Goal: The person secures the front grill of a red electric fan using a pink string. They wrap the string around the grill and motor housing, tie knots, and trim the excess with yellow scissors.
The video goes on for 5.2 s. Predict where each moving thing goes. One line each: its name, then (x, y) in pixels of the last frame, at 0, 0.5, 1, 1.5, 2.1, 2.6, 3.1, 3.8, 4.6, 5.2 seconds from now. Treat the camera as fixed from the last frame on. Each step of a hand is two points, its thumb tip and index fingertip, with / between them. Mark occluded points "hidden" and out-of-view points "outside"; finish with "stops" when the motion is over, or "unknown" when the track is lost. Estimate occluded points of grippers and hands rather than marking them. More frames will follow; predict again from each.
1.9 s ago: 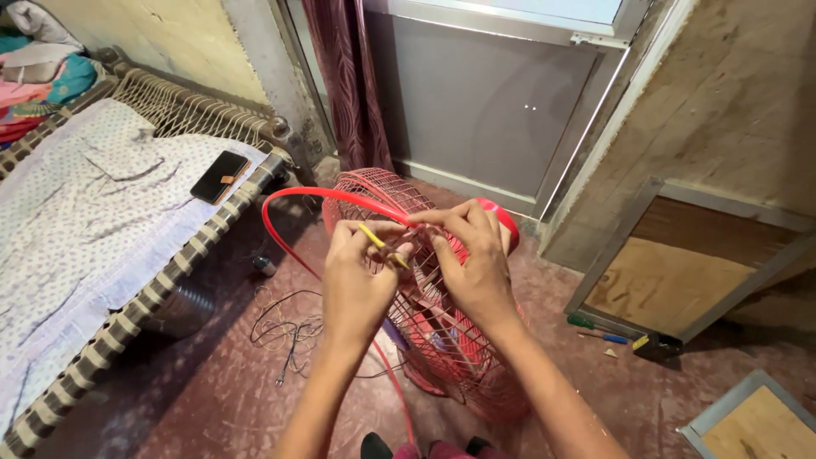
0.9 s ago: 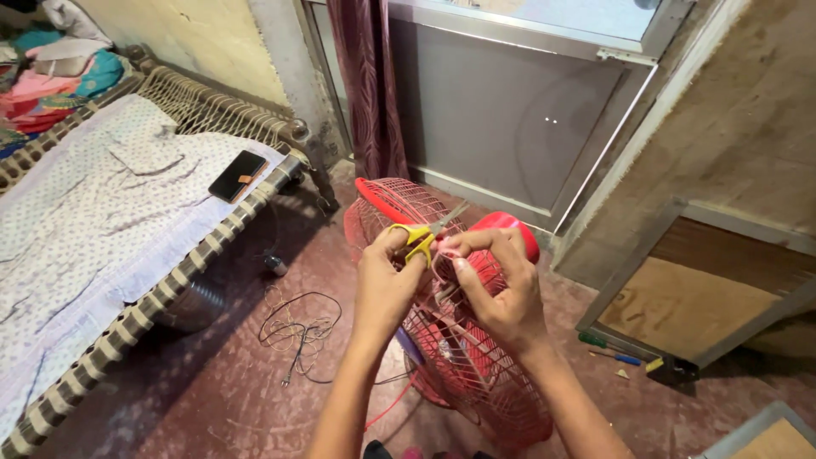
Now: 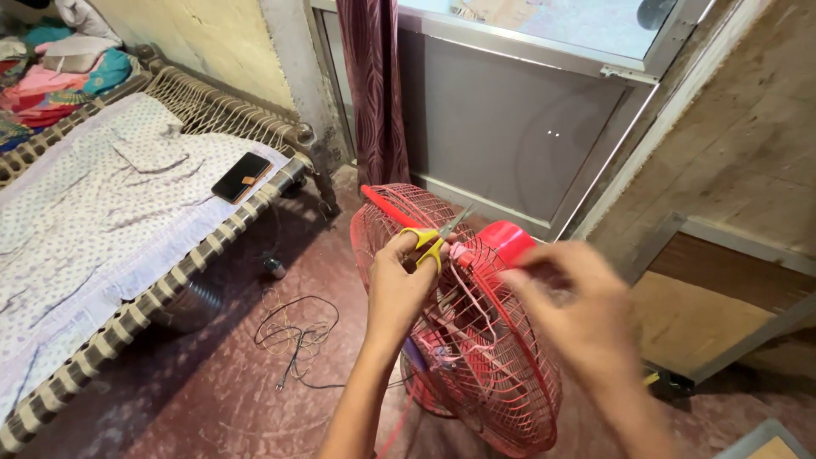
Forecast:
yellow-handled scissors: (436, 238) (432, 239) (442, 239) (402, 218) (371, 244) (426, 236) (432, 235) (435, 229) (446, 230) (401, 230)
pink string: (464, 274) (448, 251) (461, 258) (454, 252) (450, 255) (456, 256) (456, 256) (455, 254) (457, 254) (450, 256)
red plastic fan rim strip: (391, 210) (389, 211) (393, 209) (385, 206) (405, 218) (391, 213) (388, 214) (376, 207) (376, 206) (385, 212)
left hand: (440, 250)/(445, 238) (438, 247)/(448, 236) (443, 252)/(437, 238) (420, 242)/(421, 240) (395, 260)/(402, 251) (428, 256)/(427, 242) (429, 257)/(427, 244) (429, 248)/(430, 232) (440, 250)/(435, 230) (422, 239)/(419, 230)
right hand: (509, 277)/(528, 261) (453, 256)/(468, 255) (467, 266)/(477, 252) (465, 263)/(475, 252) (464, 261)/(473, 250) stops

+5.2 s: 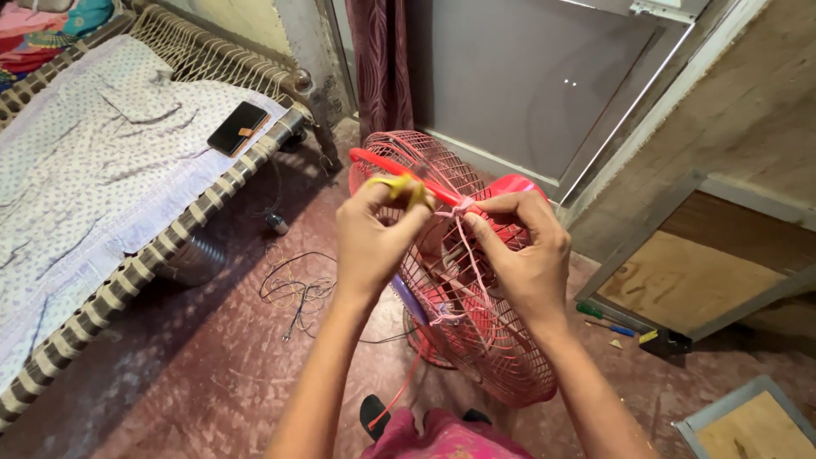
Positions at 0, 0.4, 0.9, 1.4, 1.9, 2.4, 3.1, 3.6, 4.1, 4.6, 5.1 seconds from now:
yellow-handled scissors: (405, 186) (460, 194) (401, 175) (455, 198) (428, 186) (347, 158) (363, 192) (132, 236) (420, 193) (428, 175) (425, 248)
pink string: (459, 217) (467, 221) (466, 213) (470, 221) (457, 213) (446, 212) (429, 205) (344, 231) (453, 222) (458, 208) (430, 221)
red plastic fan rim strip: (389, 166) (384, 161) (394, 159) (391, 160) (390, 160) (408, 172) (409, 172) (413, 171) (393, 168) (393, 159) (406, 174)
left hand: (429, 197)/(425, 187) (451, 217)/(455, 192) (431, 192)/(424, 180) (446, 210)/(447, 197) (440, 199)/(440, 190) (387, 175)/(391, 171) (374, 190)/(384, 190) (120, 223)/(150, 212) (433, 207)/(426, 200) (443, 200)/(428, 194) (425, 252)/(432, 309)
right hand: (475, 215)/(484, 207) (477, 216)/(487, 207) (482, 215)/(490, 207) (478, 215)/(487, 207) (476, 216)/(485, 208) (476, 216)/(488, 209) (477, 217)/(486, 209) (476, 215)/(487, 205) (486, 199)/(488, 191) (473, 218)/(476, 194) (468, 219)/(477, 198)

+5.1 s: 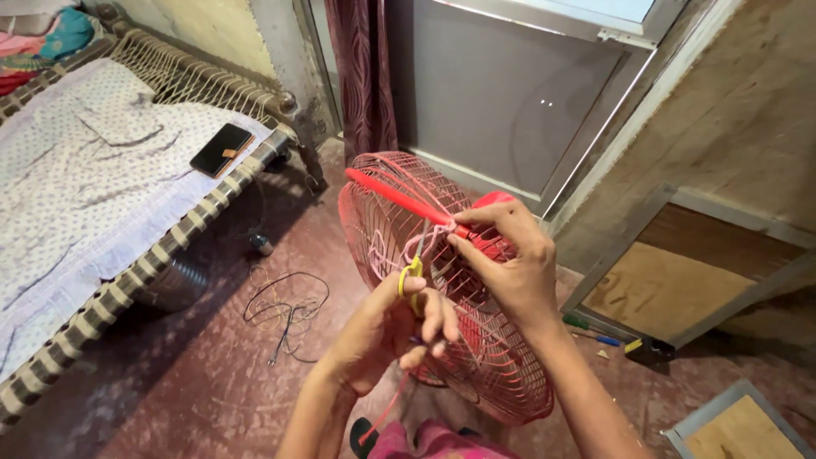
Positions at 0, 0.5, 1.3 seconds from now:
yellow-handled scissors: (414, 268) (432, 276) (245, 280)
pink string: (418, 241) (422, 242) (367, 230)
left hand: (414, 271)/(424, 328) (431, 276)/(432, 345) (254, 290)/(277, 305)

